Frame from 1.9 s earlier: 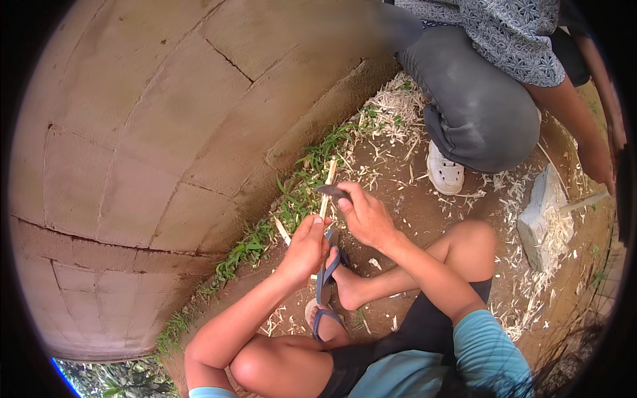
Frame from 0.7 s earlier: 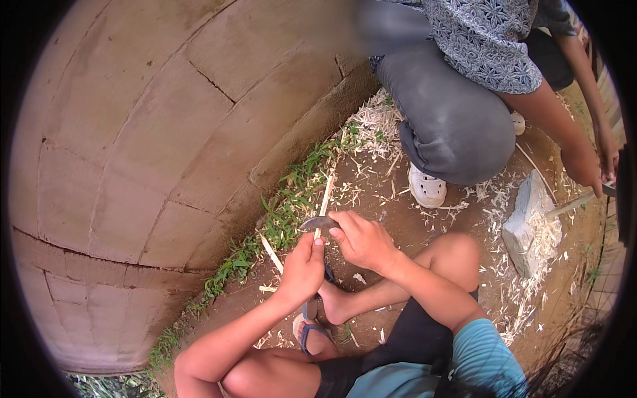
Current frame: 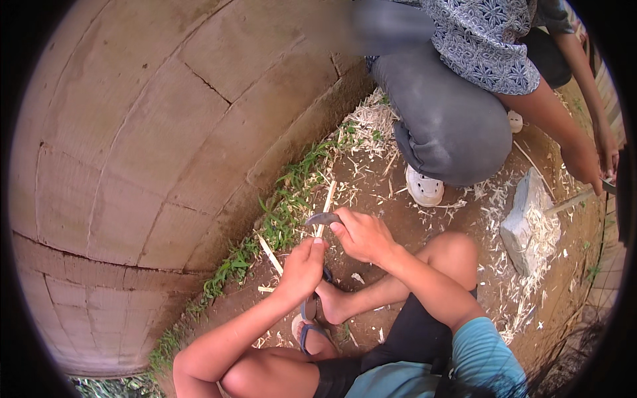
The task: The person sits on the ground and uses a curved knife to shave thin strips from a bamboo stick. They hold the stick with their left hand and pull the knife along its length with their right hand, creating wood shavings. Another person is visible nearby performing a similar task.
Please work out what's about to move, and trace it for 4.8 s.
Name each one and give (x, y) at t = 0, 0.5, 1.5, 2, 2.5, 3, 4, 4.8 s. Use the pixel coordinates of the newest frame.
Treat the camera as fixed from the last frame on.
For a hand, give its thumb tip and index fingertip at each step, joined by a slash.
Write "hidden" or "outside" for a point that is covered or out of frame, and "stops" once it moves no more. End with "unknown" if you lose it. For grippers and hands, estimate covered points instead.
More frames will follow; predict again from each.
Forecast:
thin pale bamboo stick: (321, 227) (318, 236) (317, 245) (313, 234) (307, 232) (336, 262) (296, 223) (301, 226)
curved knife with wooden handle: (340, 220) (334, 220) (360, 223) (361, 229) (340, 218) (359, 189) (325, 222) (321, 234)
left hand: (317, 239)/(325, 246) (317, 248)/(324, 258) (316, 260)/(315, 256) (308, 243)/(318, 248) (300, 239)/(314, 250) (328, 271)/(330, 280) (301, 233)/(307, 248) (300, 238)/(305, 247)
right hand: (335, 224)/(342, 220) (329, 224)/(340, 221) (340, 213)/(342, 217) (342, 216)/(339, 217) (339, 222)/(335, 207) (355, 189)/(355, 183) (333, 219)/(331, 214) (326, 242)/(317, 232)

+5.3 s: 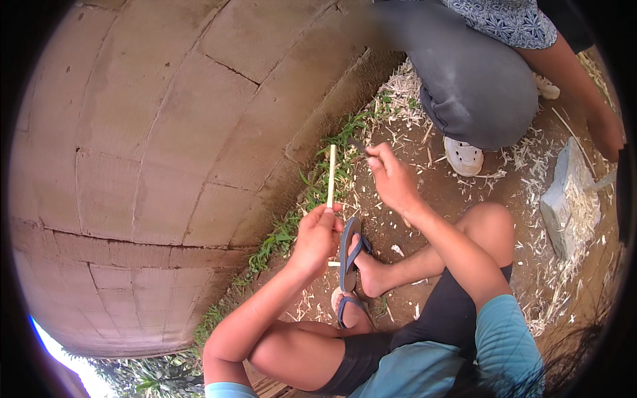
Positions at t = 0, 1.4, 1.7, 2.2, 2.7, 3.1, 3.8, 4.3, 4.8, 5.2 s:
thin pale bamboo stick: (329, 204) (344, 217) (318, 210) (329, 202) (309, 208) (335, 205) (339, 203) (323, 204) (263, 185) (260, 186)
curved knife with wooden handle: (374, 163) (386, 165) (360, 192) (351, 206) (370, 187) (361, 204) (360, 213) (355, 223) (317, 189) (307, 197)
left hand: (331, 210)/(342, 209) (341, 226)/(349, 231) (318, 213)/(330, 219) (329, 213)/(335, 217) (305, 207)/(314, 212) (330, 205)/(338, 212) (336, 209)/(340, 219) (320, 207)/(327, 215) (263, 188)/(275, 189) (260, 189)/(271, 187)
right hand: (371, 159)/(371, 154) (382, 166)/(380, 160) (359, 198)/(359, 189) (359, 215)/(352, 202) (368, 189)/(369, 180) (361, 209)/(359, 199) (358, 215)/(355, 203) (350, 233)/(348, 211) (341, 146)/(350, 139) (414, 245)/(419, 229)

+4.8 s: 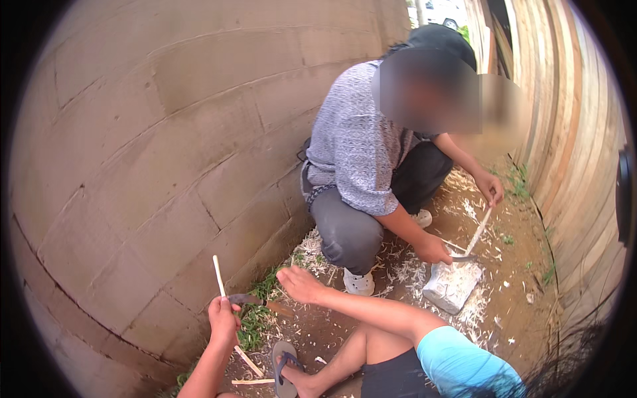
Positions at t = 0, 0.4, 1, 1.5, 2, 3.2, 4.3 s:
thin pale bamboo stick: (223, 296) (224, 294) (242, 296) (258, 298) (261, 299) (272, 317) (269, 313)
curved knife with wooden handle: (262, 302) (258, 304) (275, 300) (285, 301) (283, 295) (288, 303) (285, 305)
left hand: (224, 297)/(231, 300) (225, 295)/(231, 296) (242, 297)/(250, 300) (255, 297)/(259, 299) (258, 301)/(267, 302) (270, 322)/(275, 326) (275, 314)/(273, 322)
right hand: (279, 275)/(282, 275) (334, 349)/(334, 340) (280, 309)/(276, 284) (290, 307)/(287, 294) (290, 305)/(281, 291) (292, 312)/(288, 302) (291, 312)/(287, 304)

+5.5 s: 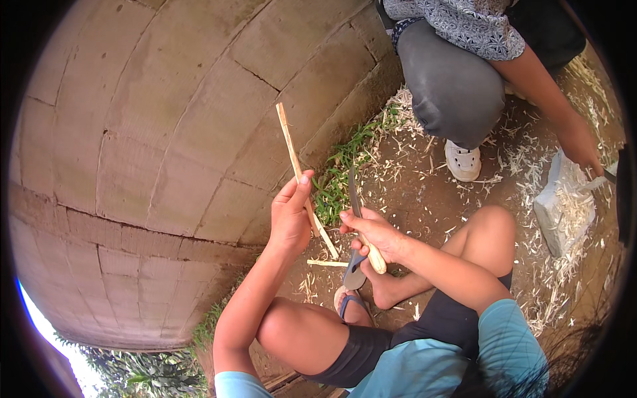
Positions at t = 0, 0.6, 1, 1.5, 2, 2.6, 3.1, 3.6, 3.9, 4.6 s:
thin pale bamboo stick: (299, 174) (360, 214) (346, 205) (320, 202) (326, 206) (327, 195) (321, 190) (333, 189) (335, 190) (348, 194)
curved knife with wooden handle: (358, 217) (389, 184) (375, 194) (352, 194) (350, 197) (372, 184) (363, 194) (357, 193) (356, 198) (369, 174)
left hand: (304, 177)/(311, 173) (349, 227)/(363, 214) (343, 204)/(338, 180) (319, 193)/(326, 177) (326, 200)/(338, 188) (324, 191)/(335, 182) (319, 189)/(326, 177) (331, 193)/(341, 194) (333, 199)/(340, 210) (344, 206)/(352, 204)
right hand: (343, 212)/(346, 219) (377, 176)/(373, 175) (366, 186)/(360, 189) (360, 206)/(349, 184) (360, 209)/(348, 195) (372, 190)/(369, 175) (363, 202)/(358, 185) (362, 202)/(351, 182) (361, 208)/(349, 192) (369, 179)/(364, 165)

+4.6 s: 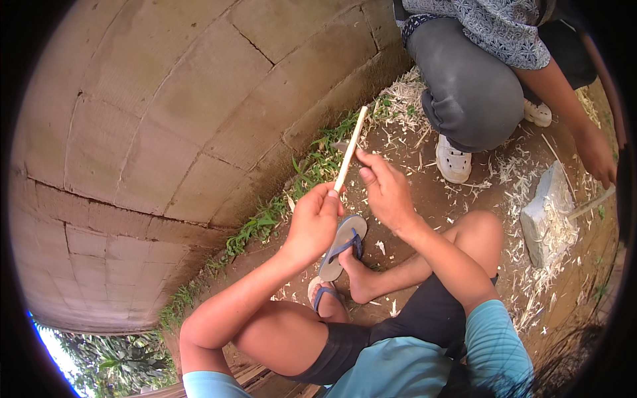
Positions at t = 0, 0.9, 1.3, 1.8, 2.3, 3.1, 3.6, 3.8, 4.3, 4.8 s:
thin pale bamboo stick: (339, 183) (321, 173) (329, 167) (328, 171) (332, 171) (329, 175) (329, 171) (329, 173) (335, 180) (334, 179)
curved knife with wooden handle: (365, 164) (347, 177) (379, 188) (355, 184) (358, 184) (355, 187) stops
left hand: (334, 196)/(343, 195) (323, 185)/(326, 190) (328, 170)/(336, 174) (326, 176)/(334, 184) (327, 182)/(336, 194) (324, 184)/(332, 199) (323, 180)/(331, 196) (324, 179)/(333, 193) (332, 187)/(346, 195) (330, 188)/(344, 192)
right hand: (365, 170)/(361, 154) (357, 177)/(352, 158) (372, 163)/(372, 150) (354, 190)/(348, 174) (356, 190)/(350, 172) (355, 195)/(349, 174) (351, 188)/(348, 168) (353, 189)/(351, 172) stops

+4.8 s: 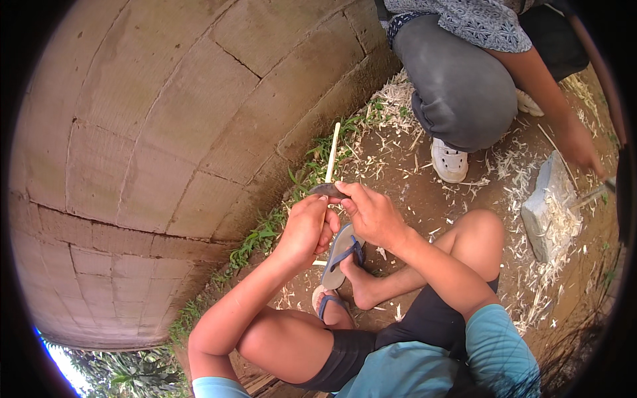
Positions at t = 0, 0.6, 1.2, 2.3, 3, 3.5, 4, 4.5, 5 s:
thin pale bamboo stick: (326, 189) (328, 193) (332, 186) (334, 182) (324, 191) (323, 189) (332, 176) (328, 187) (307, 201)
curved knife with wooden handle: (344, 195) (344, 196) (350, 195) (354, 193) (352, 191) (352, 187) (354, 184) (351, 185) (327, 195)
left hand: (322, 198)/(338, 201) (329, 206)/(338, 210) (331, 200)/(337, 214) (337, 197)/(342, 202) (329, 196)/(335, 205) (328, 197)/(337, 209) (334, 191)/(340, 204) (331, 200)/(339, 202) (311, 205)/(319, 206)
right hand: (344, 201)/(342, 185) (345, 201)/(339, 184) (348, 202)/(346, 186) (350, 197)/(350, 182) (352, 197)/(349, 179) (354, 197)/(348, 182) (355, 194)/(351, 179) (353, 191)/(347, 176) (331, 200)/(328, 189)

